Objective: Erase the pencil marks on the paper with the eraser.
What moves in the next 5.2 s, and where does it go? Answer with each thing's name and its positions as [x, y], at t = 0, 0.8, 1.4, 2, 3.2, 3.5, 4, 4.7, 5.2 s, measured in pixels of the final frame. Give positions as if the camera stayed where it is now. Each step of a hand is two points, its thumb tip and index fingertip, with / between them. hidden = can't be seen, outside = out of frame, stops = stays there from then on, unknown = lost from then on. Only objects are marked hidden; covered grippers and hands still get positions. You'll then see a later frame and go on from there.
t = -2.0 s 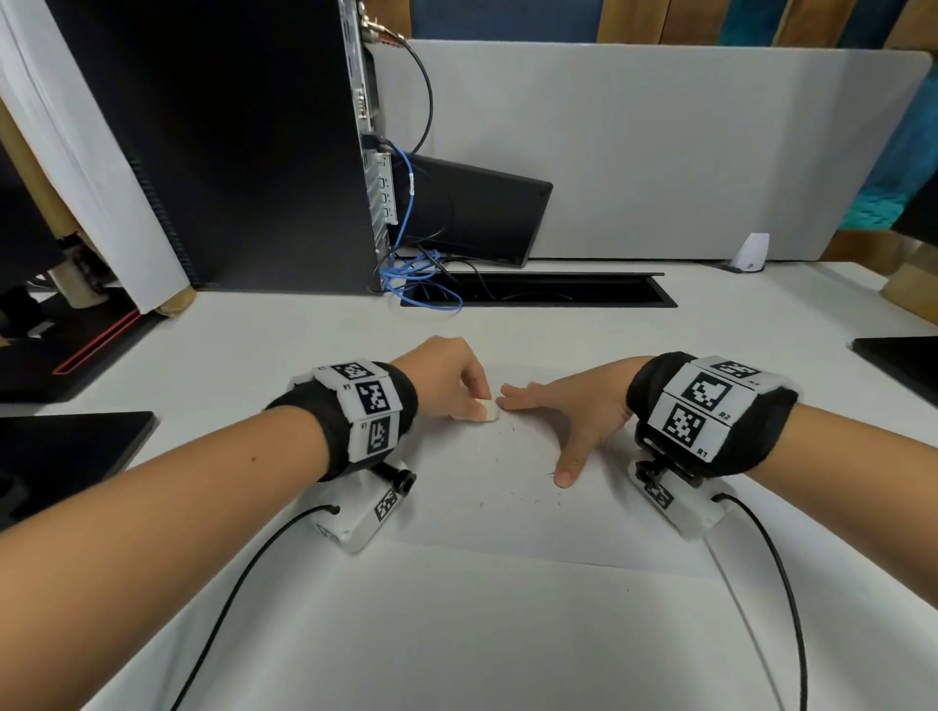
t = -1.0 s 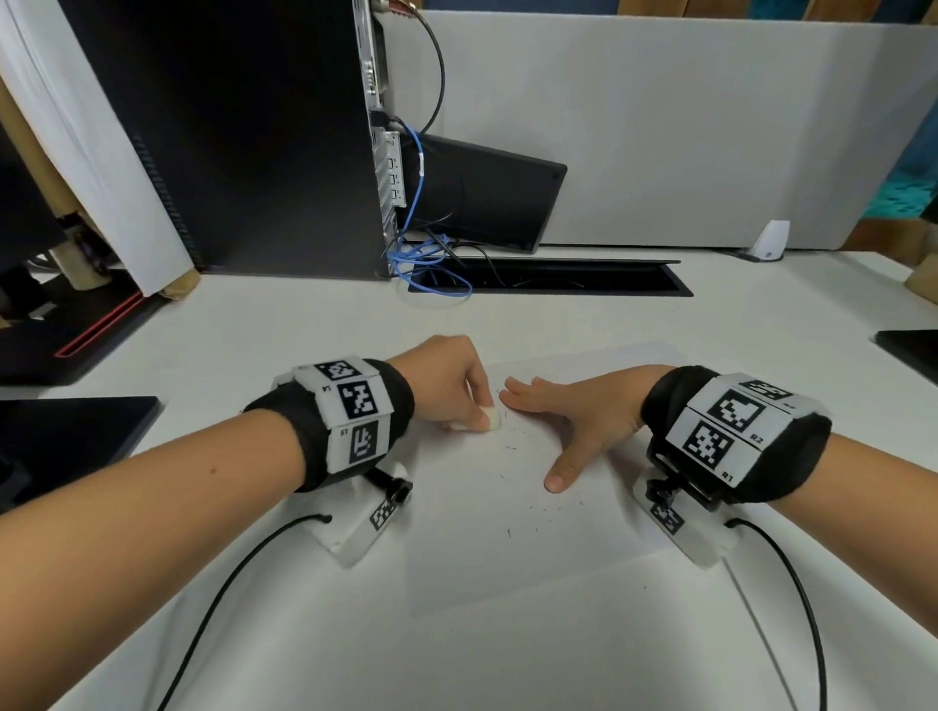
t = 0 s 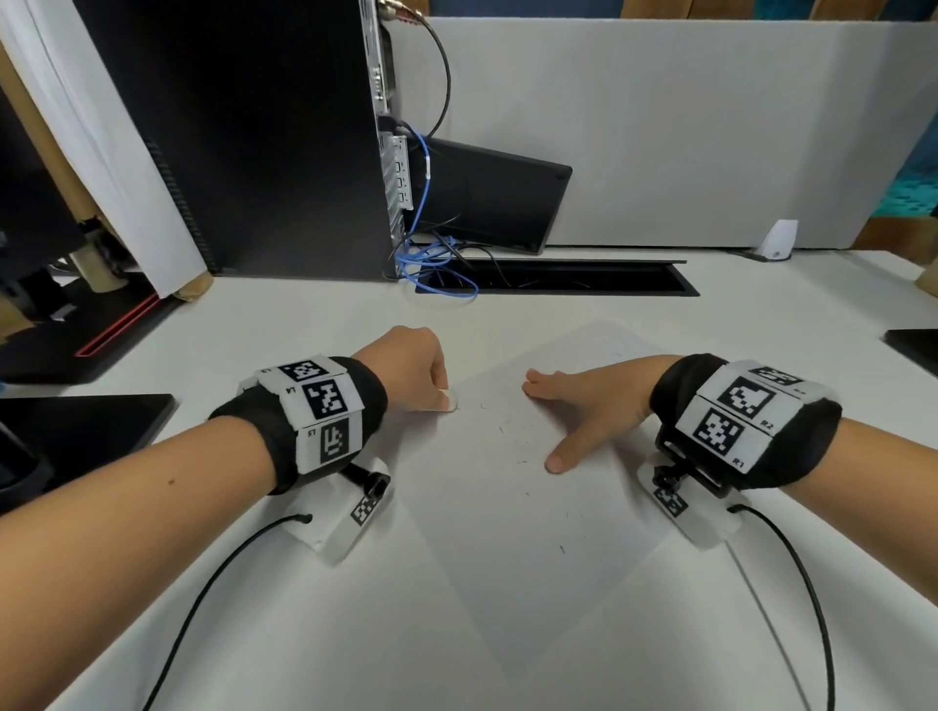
white eraser: [448, 400] [492, 443] [544, 390] [516, 397] [539, 425] [568, 406] [570, 459] [559, 472] [559, 444]
left hand: [459, 397]/[442, 393] [496, 446]/[496, 435] [500, 456]/[500, 375] [497, 471]/[501, 372] [498, 469]/[496, 370] [487, 466]/[499, 372] [531, 505]/[551, 388] [534, 505]/[551, 389] [507, 517]/[532, 399]
right hand: [548, 464]/[525, 379] [547, 475]/[518, 381] [544, 393]/[544, 388] [511, 399]/[506, 396] [536, 427]/[532, 428] [579, 410]/[559, 407] [571, 452]/[560, 447] [559, 457]/[549, 456] [559, 438]/[550, 433]

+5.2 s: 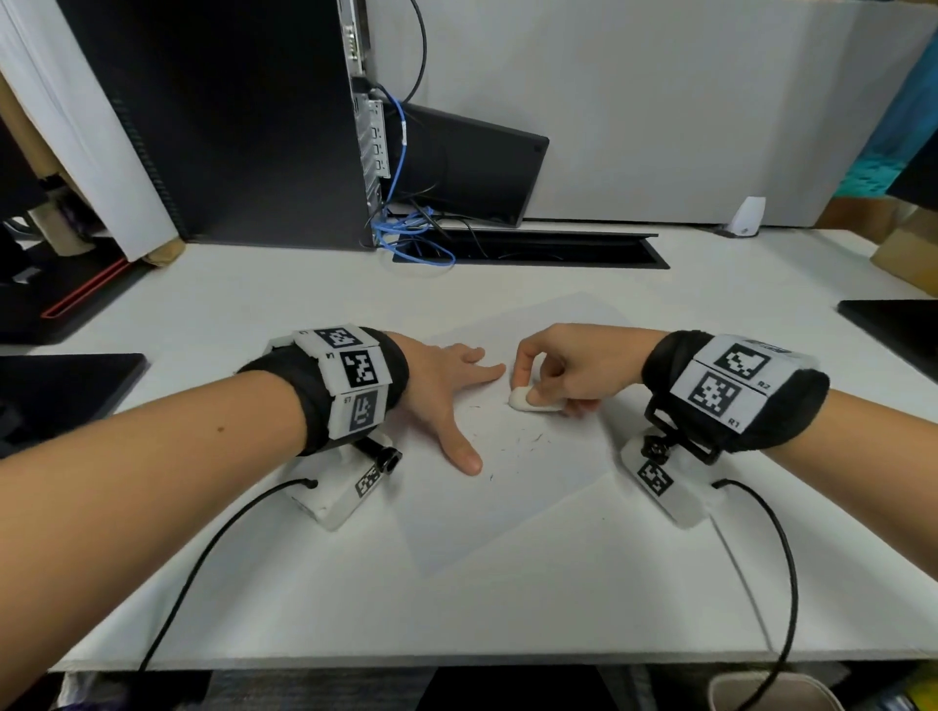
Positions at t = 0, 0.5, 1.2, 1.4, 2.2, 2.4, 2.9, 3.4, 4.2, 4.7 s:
white eraser: [528, 400] [525, 429] [544, 329] [540, 345] [553, 334] [561, 313] [524, 375] [518, 423] [548, 424] [576, 295]
left hand: [476, 467]/[503, 360] [475, 480]/[507, 361] [478, 436]/[492, 355] [485, 405]/[485, 325] [464, 417]/[490, 334] [469, 406]/[485, 336] [497, 429]/[513, 335] [493, 431]/[511, 338] [491, 430]/[510, 333] [494, 411]/[505, 332]
right hand: [527, 394]/[519, 391] [524, 422]/[513, 423] [544, 327]/[545, 321] [540, 342]/[542, 339] [557, 335]/[556, 335] [568, 316]/[565, 308] [520, 373]/[532, 367] [518, 414]/[526, 411] [538, 423]/[559, 418] [576, 301]/[582, 295]

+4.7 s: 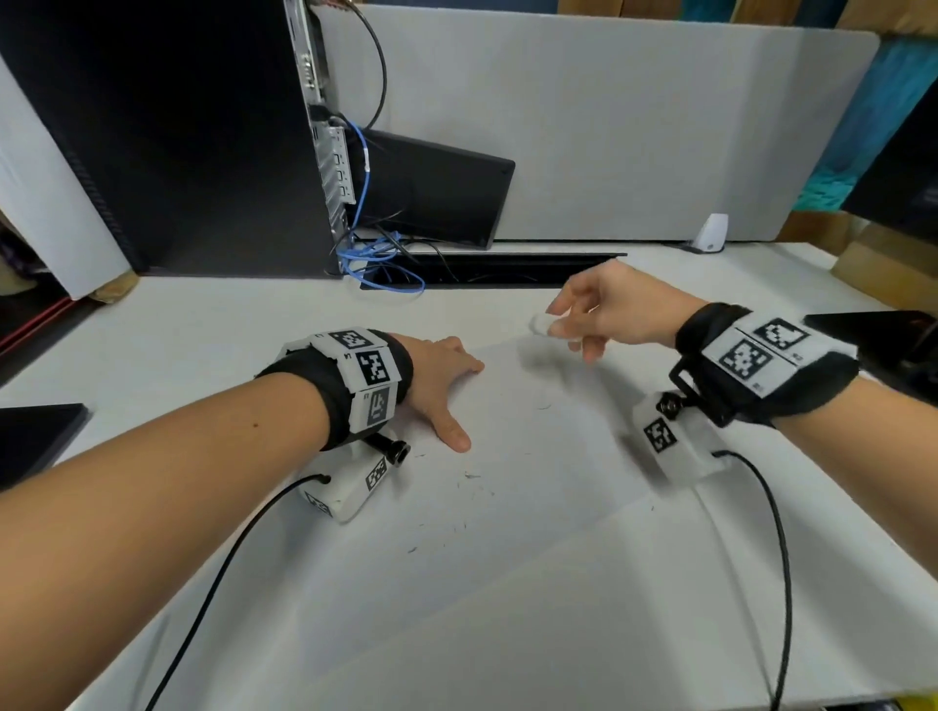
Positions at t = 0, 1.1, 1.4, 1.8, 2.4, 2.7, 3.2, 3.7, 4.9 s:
white eraser: [545, 324] [558, 345] [562, 345] [557, 355] [539, 372] [480, 371] [468, 389] [432, 401] [445, 399]
left hand: [466, 447]/[477, 360] [495, 436]/[489, 351] [494, 436]/[489, 352] [499, 433]/[509, 352] [508, 418]/[486, 353] [427, 444]/[441, 361] [422, 448]/[433, 364] [421, 450]/[441, 372] [447, 423]/[443, 383]
right hand: [546, 330]/[551, 324] [558, 347]/[566, 347] [566, 349]/[568, 351] [554, 354]/[561, 352] [540, 375]/[544, 369] [481, 369]/[483, 363] [464, 386]/[472, 381] [431, 396]/[434, 390] [461, 393]/[451, 386]

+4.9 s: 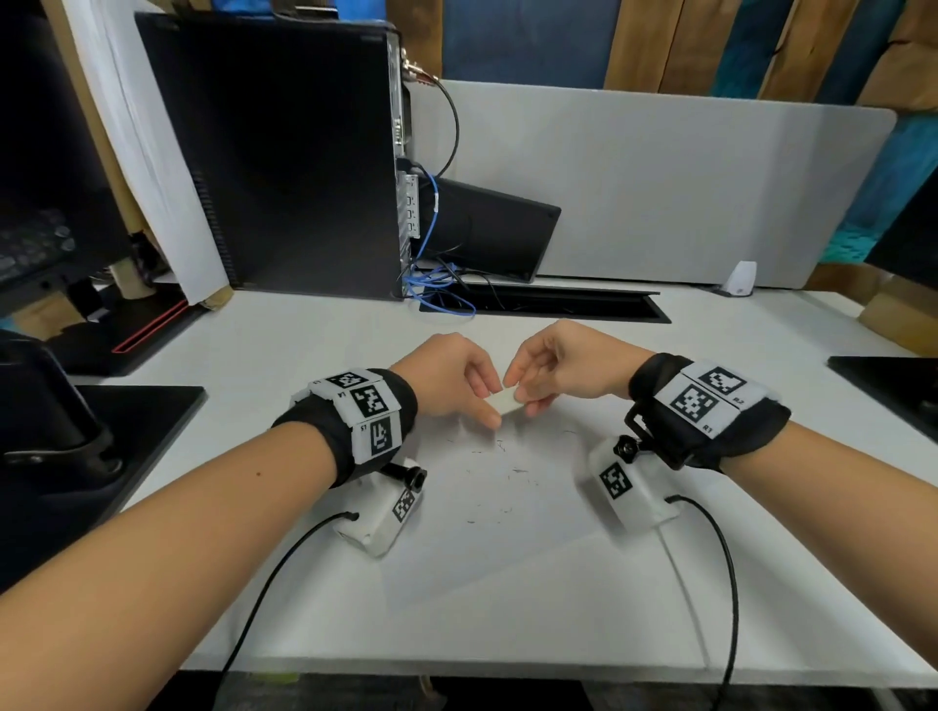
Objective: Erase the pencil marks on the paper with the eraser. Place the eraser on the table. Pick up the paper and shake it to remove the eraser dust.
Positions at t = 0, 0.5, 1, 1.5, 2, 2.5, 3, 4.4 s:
white eraser: [504, 400] [511, 390] [513, 378] [516, 362] [439, 345] [375, 354] [378, 350] hidden
white sheet of paper: [491, 476] [491, 476] [491, 476] [491, 476] [491, 476] [491, 476] [491, 476] [534, 398]
left hand: [503, 422]/[500, 389] [488, 389]/[494, 389] [502, 392]/[479, 401] [507, 372]/[510, 367] [432, 349]/[432, 348] [364, 357]/[368, 359] [400, 388]/[359, 391] [443, 329]/[396, 313]
right hand: [516, 396]/[510, 389] [531, 393]/[526, 385] [509, 360]/[509, 378] [521, 346]/[535, 355] [527, 383]/[504, 381] [509, 414]/[486, 405] [544, 409]/[536, 404] [625, 358]/[624, 354]

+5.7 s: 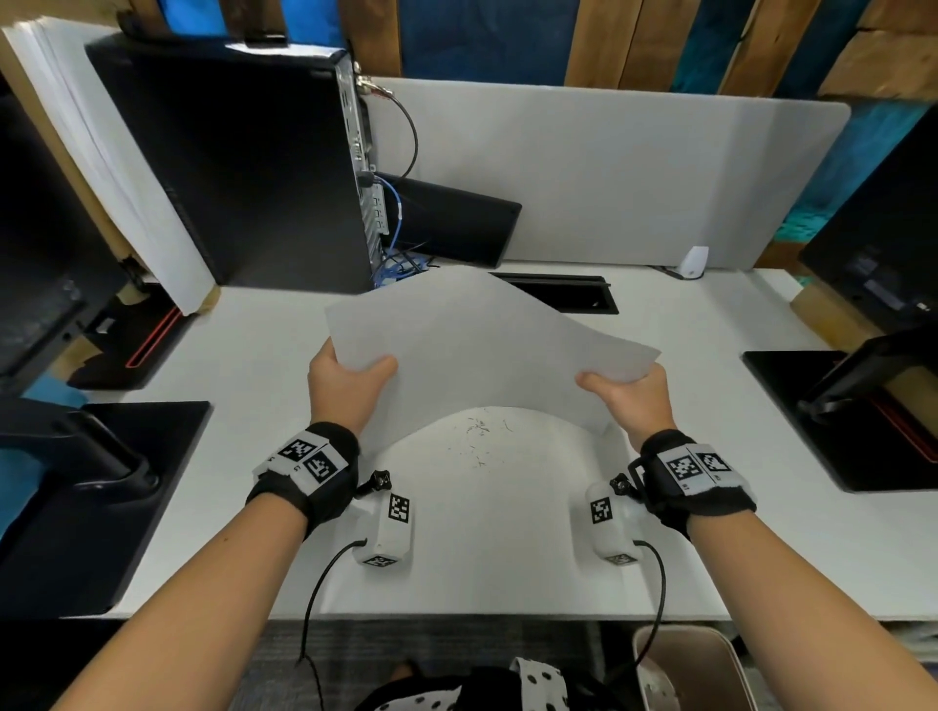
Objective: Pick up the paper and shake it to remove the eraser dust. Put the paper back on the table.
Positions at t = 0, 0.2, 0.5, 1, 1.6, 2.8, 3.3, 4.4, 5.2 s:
white sheet of paper: [487, 346] [488, 338] [484, 345] [477, 318] [397, 280] [430, 321] [423, 327] [455, 340] [461, 343]
gray eraser dust: [481, 435] [481, 435] [481, 435] [481, 435] [481, 435] hidden [471, 452] [504, 468] [504, 468]
left hand: [392, 356]/[374, 332] [402, 356]/[384, 331] [373, 322]/[352, 302] [373, 310]/[345, 287] [305, 311]/[310, 310] [338, 350]/[338, 356] [346, 348]/[344, 371] [386, 390]/[391, 389] [518, 462]/[503, 442]
right hand: [575, 377]/[586, 360] [575, 370]/[587, 354] [587, 344]/[602, 329] [585, 324]/[598, 306] [564, 310]/[568, 310] [442, 450]/[427, 467] [416, 429]/[403, 423] [519, 412]/[525, 406] [528, 373]/[512, 395]

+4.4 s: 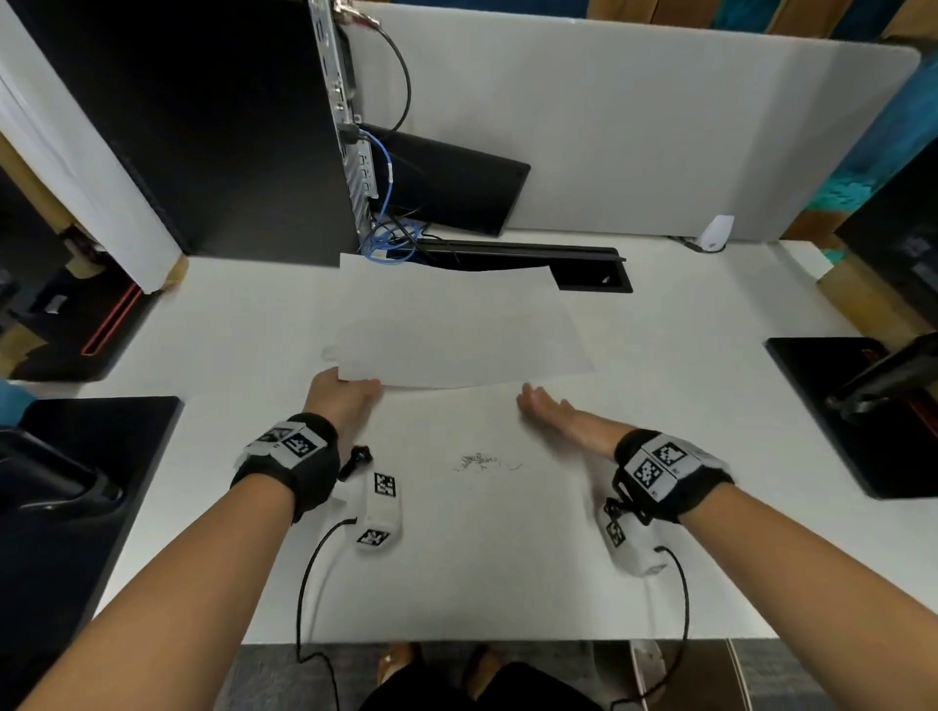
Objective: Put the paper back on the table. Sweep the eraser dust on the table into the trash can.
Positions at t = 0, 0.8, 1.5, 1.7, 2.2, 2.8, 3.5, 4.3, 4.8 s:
left hand: [378, 385]/[383, 384] [526, 473]/[508, 444] [552, 491]/[531, 463] [521, 446]/[507, 423] [546, 507]/[527, 475] [531, 553]/[483, 470] [619, 491]/[580, 445] [628, 481]/[596, 451] [669, 530]/[614, 487]
right hand: [526, 411]/[531, 399] [537, 370]/[517, 389] [620, 392]/[578, 409] [574, 435]/[569, 422] [642, 438]/[617, 434] [595, 477]/[547, 486] [780, 469]/[710, 472] [720, 433]/[679, 433] [792, 497]/[705, 498]

